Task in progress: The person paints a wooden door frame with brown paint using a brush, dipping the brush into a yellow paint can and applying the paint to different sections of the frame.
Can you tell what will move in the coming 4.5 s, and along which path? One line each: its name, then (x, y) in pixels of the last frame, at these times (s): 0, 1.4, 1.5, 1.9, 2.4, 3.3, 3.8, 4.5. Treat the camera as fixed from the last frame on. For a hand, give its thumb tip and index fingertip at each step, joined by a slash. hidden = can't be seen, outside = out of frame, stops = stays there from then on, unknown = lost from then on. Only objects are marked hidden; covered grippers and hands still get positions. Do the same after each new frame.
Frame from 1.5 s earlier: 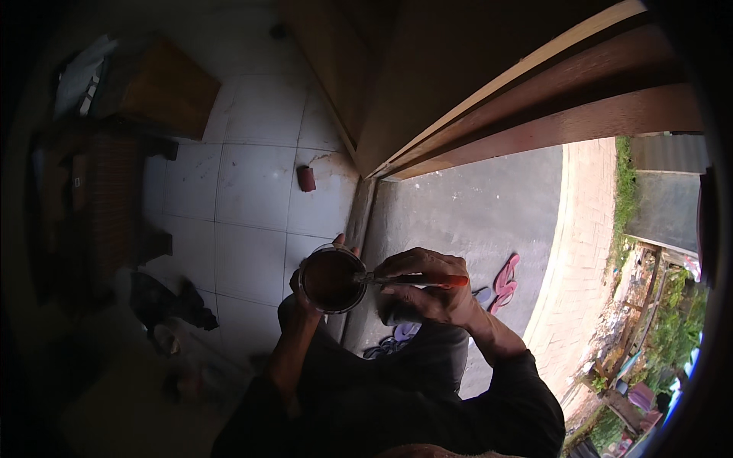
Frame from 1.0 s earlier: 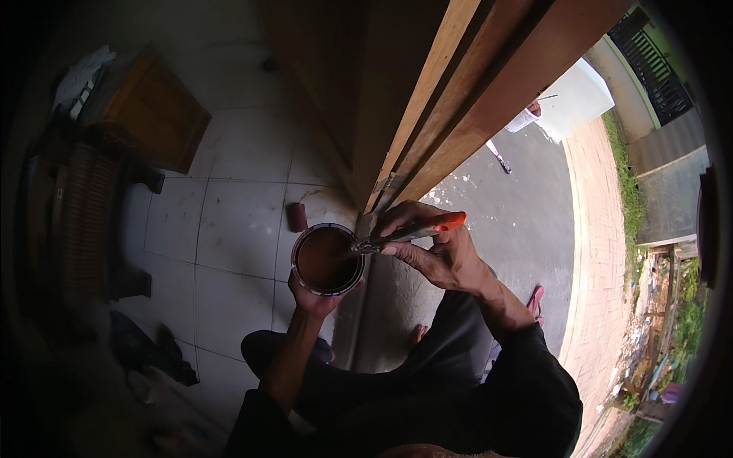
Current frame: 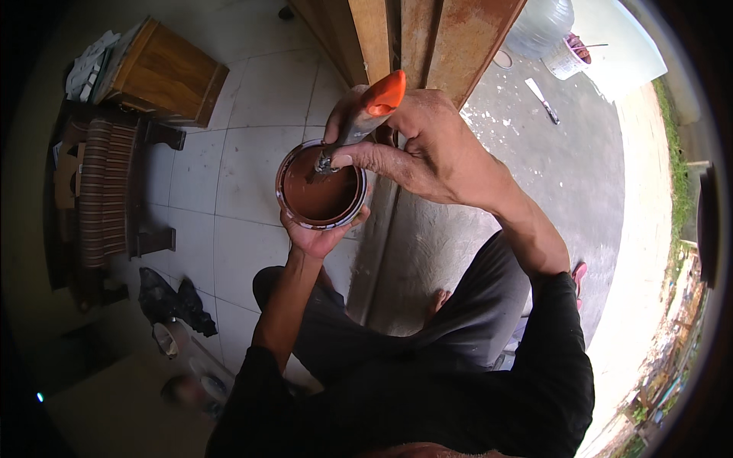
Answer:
yellow paint can: (321, 185) (391, 192) (390, 202) (394, 214) (362, 237) (259, 265) (236, 258) (305, 187)
paintbrush with orange-tipped handle: (354, 128) (421, 227) (427, 225) (431, 243) (361, 303) (201, 365) (168, 262) (303, 164)
left hand: (284, 183)/(334, 157) (334, 198)/(390, 167) (343, 212)/(398, 179) (335, 223)/(393, 194) (299, 240)/(353, 214) (223, 285)/(264, 247) (199, 266)/(239, 225) (266, 194)/(309, 162)
right hand: (337, 171)/(343, 129) (423, 224)/(460, 217) (423, 218)/(460, 212) (428, 261)/(455, 243) (337, 321)/(362, 273) (198, 377)/(195, 348) (180, 295)/(167, 257) (301, 190)/(306, 150)

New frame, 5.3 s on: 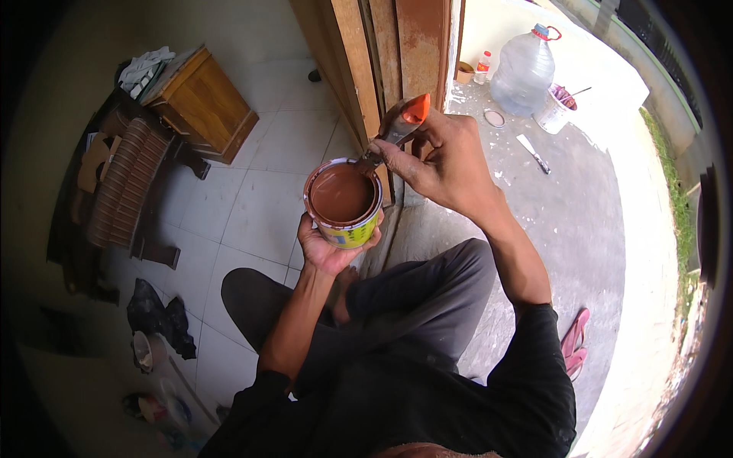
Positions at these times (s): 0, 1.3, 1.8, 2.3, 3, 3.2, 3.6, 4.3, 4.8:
yellow paint can: (344, 202) (373, 154) (377, 150) (352, 145) (317, 140) (316, 141) (307, 141) stops
paintbrush with orange-tipped handle: (391, 136) (413, 115) (440, 74) outside outside (439, 67) outside outside outside
left hand: (306, 201)/(355, 181) (326, 157)/(367, 143) (332, 154)/(371, 138) (314, 152)/(352, 134) (286, 154)/(327, 130) (285, 156)/(325, 131) (279, 155)/(320, 129) stops
right hand: (380, 151)/(393, 126) (402, 113)/(413, 107) (432, 68)/(451, 61) outside outside (434, 71)/(434, 67) outside outside outside

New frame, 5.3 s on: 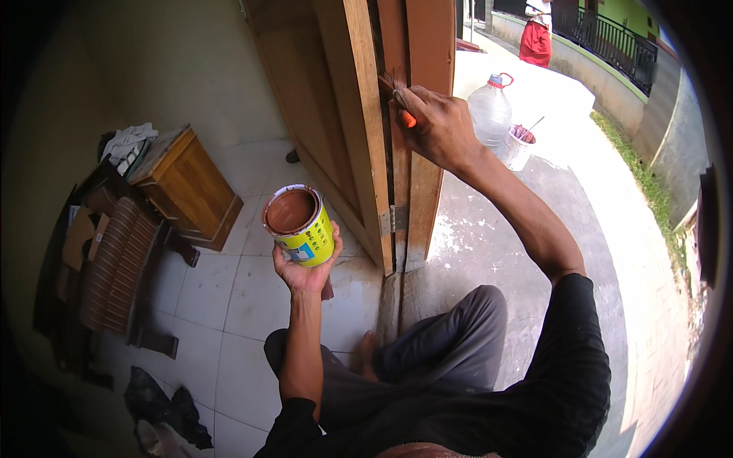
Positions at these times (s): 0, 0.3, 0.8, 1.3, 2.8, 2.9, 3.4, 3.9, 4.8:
yellow paint can: (298, 224) (301, 222) (305, 222) (345, 228) (340, 229) (335, 229) (326, 227) stops
paintbrush with orange-tipped handle: (397, 101) (404, 125) (413, 159) (358, 186) (413, 178) (434, 172) (427, 222) stops
left hand: (276, 240)/(310, 211) (276, 238)/(311, 209) (279, 241)/(311, 212) (306, 241)/(341, 219) (307, 240)/(340, 217) (303, 241)/(336, 217) (295, 243)/(328, 217) stops
right hand: (397, 106)/(398, 97) outside (412, 167)/(409, 160) (344, 194)/(356, 184) (406, 177)/(416, 172) (429, 171)/(439, 165) (423, 224)/(425, 217) (421, 227)/(418, 222) (421, 226)/(419, 222)

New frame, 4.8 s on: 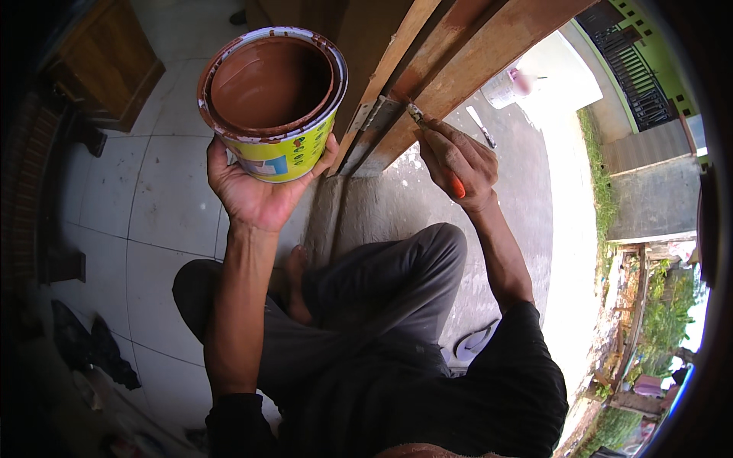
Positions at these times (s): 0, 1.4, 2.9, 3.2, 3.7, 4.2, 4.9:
yellow paint can: (274, 102) (256, 102) (240, 97) (248, 99) (316, 122) (340, 115) (319, 117)
paintbrush with orange-tipped handle: (429, 140) (427, 114) (453, 85) (421, 103) (481, 65) (453, 68) (473, 90)
left hand: (214, 132)/(281, 86) (209, 133)/(281, 82) (195, 126)/(270, 76) (204, 122)/(276, 78) (251, 134)/(313, 97) (265, 131)/(323, 102) (251, 134)/(315, 102)
right hand: (421, 135)/(425, 130) (426, 129)/(425, 114) (442, 94)/(447, 74) (420, 115)/(419, 95) (453, 68)/(467, 45) (436, 67)/(451, 42) (439, 95)/(455, 67)

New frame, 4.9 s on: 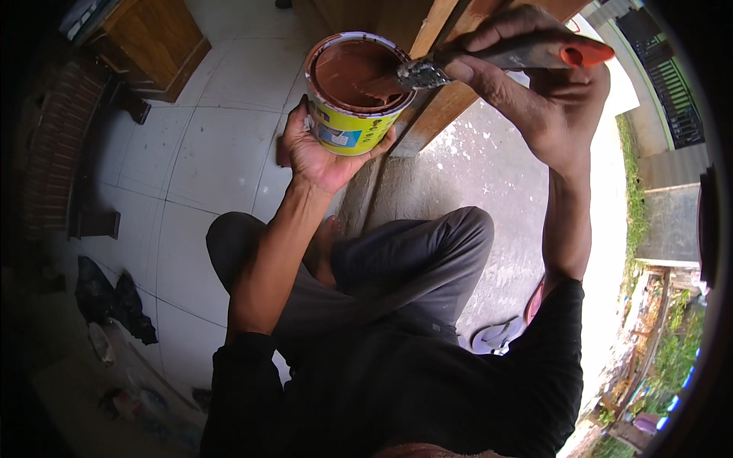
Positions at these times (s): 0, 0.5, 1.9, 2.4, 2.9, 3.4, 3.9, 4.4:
yellow paint can: (357, 92) (335, 94) (345, 90) (339, 86) (338, 86) (346, 85) stops
paintbrush with orange-tipped handle: (481, 64) (445, 79) (504, 85) (501, 68) (529, 41) (469, 103) (469, 69) (585, 3)
left hand: (295, 102)/(355, 79) (295, 100)/(350, 78) (288, 101)/(344, 78) (280, 100)/(338, 74) (280, 100)/(336, 74) (284, 102)/(338, 76) stops
right hand: (453, 67)/(465, 45) (427, 87)/(445, 77) (494, 84)/(503, 74) (491, 71)/(496, 60) (515, 38)/(523, 27) (461, 105)/(462, 92) (466, 78)/(466, 64) outside

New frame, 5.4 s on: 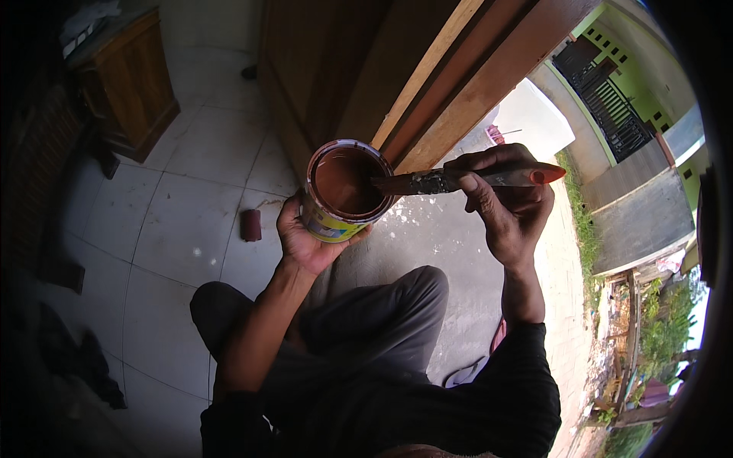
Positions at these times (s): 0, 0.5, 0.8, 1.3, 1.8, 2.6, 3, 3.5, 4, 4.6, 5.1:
paintbrush with orange-tipped handle: (467, 179) (405, 171) (423, 159) (423, 185) (428, 163) (510, 49) (442, 62) (468, 42) (477, 44) (466, 43) (492, 15)
right hand: (457, 181)/(467, 162) (390, 179)/(398, 173) (403, 162)/(412, 157) (406, 199)/(412, 179) (414, 169)/(426, 151) (504, 61)/(498, 40) (438, 69)/(437, 57) (454, 54)/(462, 47) (460, 54)/(465, 39) (464, 48)/(465, 34) (482, 18)/(487, 9)

